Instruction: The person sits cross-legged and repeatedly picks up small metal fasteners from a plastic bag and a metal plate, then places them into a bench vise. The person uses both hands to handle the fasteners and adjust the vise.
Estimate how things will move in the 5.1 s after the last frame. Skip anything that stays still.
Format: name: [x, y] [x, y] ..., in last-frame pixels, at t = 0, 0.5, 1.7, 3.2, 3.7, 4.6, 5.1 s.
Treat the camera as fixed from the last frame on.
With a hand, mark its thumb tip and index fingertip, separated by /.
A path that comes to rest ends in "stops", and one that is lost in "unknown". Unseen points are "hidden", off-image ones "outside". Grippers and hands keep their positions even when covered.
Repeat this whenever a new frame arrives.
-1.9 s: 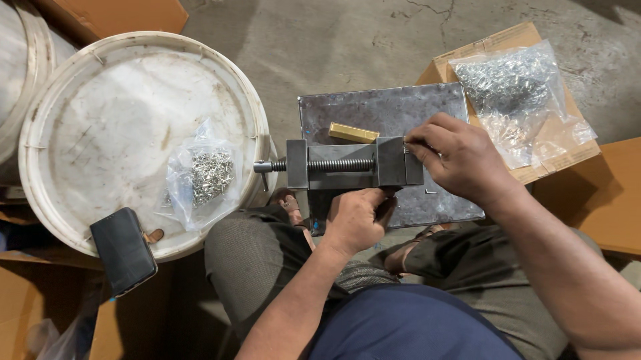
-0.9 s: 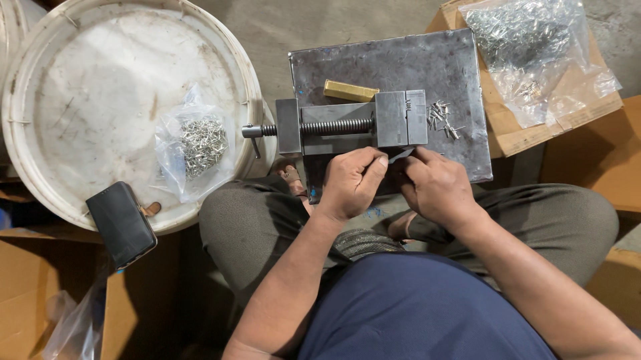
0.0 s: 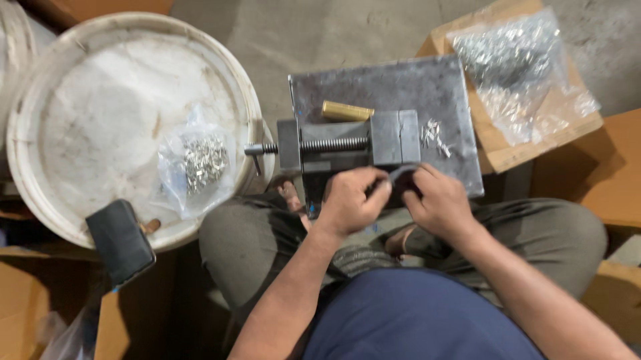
small metal pin: hidden [399, 189] [400, 119] hidden hidden hidden hidden
small metal pin: hidden hidden hidden [440, 151] [425, 177] [420, 132] [401, 117]
left hand: [388, 184]/[386, 176] [408, 206]/[392, 201] [404, 190]/[396, 178] [400, 193]/[397, 176] [411, 196]/[401, 176] [405, 190]/[397, 174] [405, 188]/[398, 177]
right hand: [403, 189]/[407, 180] [408, 191]/[407, 185] [406, 117]/[407, 111] [449, 159]/[446, 155] [435, 175]/[432, 173] [424, 140]/[428, 131] [409, 121]/[411, 114]

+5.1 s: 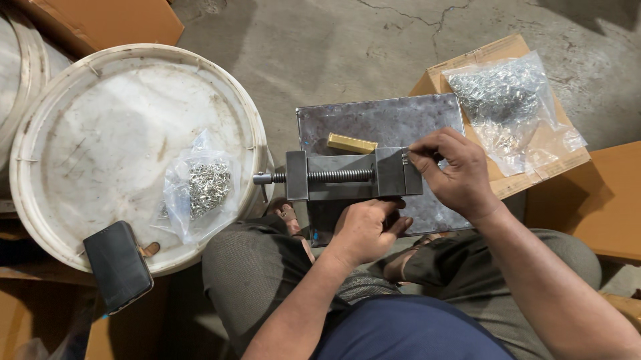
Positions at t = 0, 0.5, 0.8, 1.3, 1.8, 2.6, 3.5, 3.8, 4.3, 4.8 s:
small metal pin: hidden hidden hidden hidden hidden hidden [438, 181] [427, 211] [418, 209] [405, 156]
left hand: [409, 221]/[402, 209] [409, 221]/[403, 208] [409, 221]/[403, 208] [409, 221]/[403, 207] [406, 223]/[395, 215] [406, 214]/[398, 199] [427, 225]/[422, 208] [426, 223]/[424, 212] [411, 216]/[416, 222] [417, 222]/[416, 212]
right hand: [413, 156]/[415, 150] [414, 163]/[416, 157] [414, 158]/[416, 153] [413, 154]/[413, 150] [452, 141]/[448, 134] [439, 199]/[434, 177] [448, 181]/[443, 180] [438, 209]/[432, 212] [425, 212]/[427, 205] [411, 161]/[413, 154]

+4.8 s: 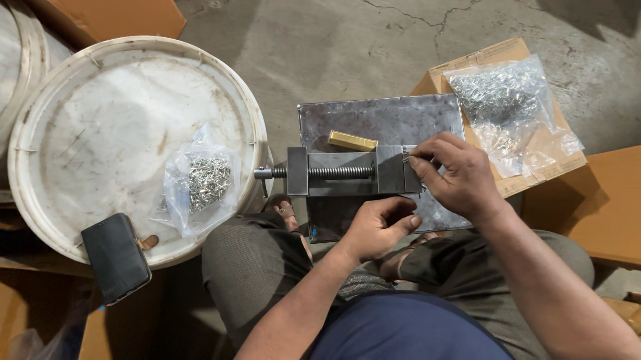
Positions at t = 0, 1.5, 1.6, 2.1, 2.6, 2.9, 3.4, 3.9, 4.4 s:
small metal pin: hidden hidden [418, 212] [415, 210] [408, 153] [408, 151] hidden hidden hidden
left hand: [417, 221]/[416, 211] [421, 225]/[425, 216] [420, 223]/[424, 220] [415, 224]/[418, 224] [420, 224]/[416, 210] stops
right hand: [412, 159]/[415, 153] [430, 201]/[437, 199] [425, 210]/[428, 209] [425, 216]/[424, 206] [416, 156]/[419, 151] [416, 153]/[421, 148] [426, 157]/[427, 151] [446, 180]/[447, 173] [442, 192]/[443, 183]

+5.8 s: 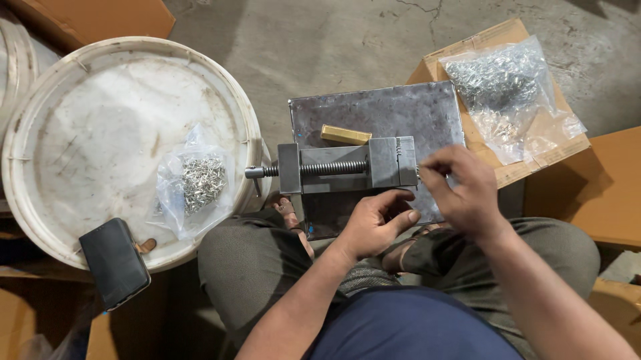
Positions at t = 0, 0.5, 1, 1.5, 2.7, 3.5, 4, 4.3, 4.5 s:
small metal pin: [418, 167] [400, 153] hidden hidden hidden hidden hidden hidden hidden
small metal pin: hidden hidden hidden [439, 171] [418, 201] [401, 146] hidden hidden hidden
right hand: [426, 171]/[429, 165] [410, 157]/[411, 151] [440, 150]/[439, 141] [446, 171]/[448, 162] [426, 203]/[426, 195] [407, 150]/[410, 144] [452, 168]/[453, 162] [444, 186]/[445, 177] [437, 185]/[439, 178]

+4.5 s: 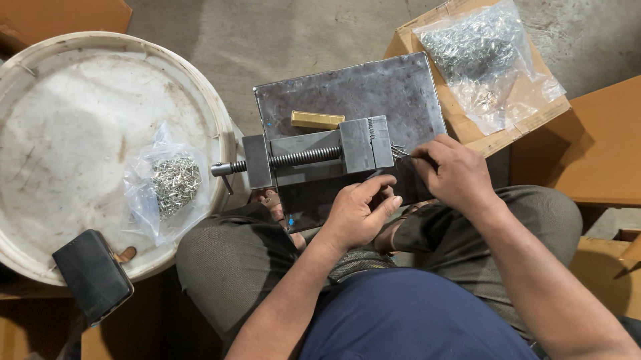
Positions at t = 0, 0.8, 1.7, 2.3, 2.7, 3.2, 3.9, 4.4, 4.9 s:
small metal pin: [409, 155] [396, 188] [406, 172] [378, 138] [372, 136] hidden hidden hidden hidden
small metal pin: hidden hidden hidden hidden hidden hidden [416, 166] [400, 184] [394, 184]
left hand: [399, 201]/[395, 182] [391, 194]/[392, 194] [384, 184]/[388, 194] [395, 193]/[389, 196] [397, 194]/[390, 197] [393, 197]/[389, 195] [398, 198]/[394, 182] [396, 194]/[390, 175] [389, 187]/[393, 192]
right hand: [415, 161]/[416, 154] [406, 189]/[404, 183] [418, 170]/[415, 169] [388, 140]/[391, 133] [379, 142]/[382, 136] [426, 153]/[424, 144] [422, 165]/[419, 166] [418, 179]/[412, 186] [402, 188]/[404, 182]

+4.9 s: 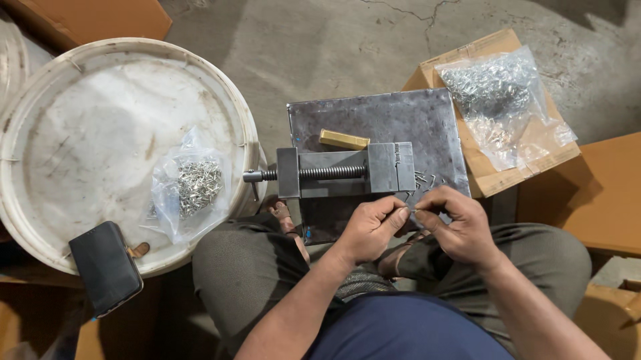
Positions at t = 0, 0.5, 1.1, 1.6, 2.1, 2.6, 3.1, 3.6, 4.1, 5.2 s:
small metal pin: [412, 209] [402, 163] [399, 159] [400, 160] hidden hidden hidden hidden hidden hidden
small metal pin: hidden hidden hidden hidden hidden hidden hidden hidden [416, 224] [403, 157]
left hand: [407, 212]/[410, 217] [415, 220]/[412, 210] [418, 228]/[414, 214] [384, 152]/[385, 107] [356, 191]/[349, 176] [397, 225]/[391, 215] [406, 222]/[396, 210] [407, 227]/[400, 214] [416, 228]/[411, 211] [405, 231]/[398, 212]
right hand: [420, 214]/[422, 209] [412, 166]/[414, 162] [406, 160]/[410, 155] [406, 164]/[410, 158] [437, 166]/[439, 157] [428, 205]/[419, 194] [430, 204]/[426, 198] [440, 209]/[438, 199] [421, 224]/[420, 222] [411, 164]/[412, 158]

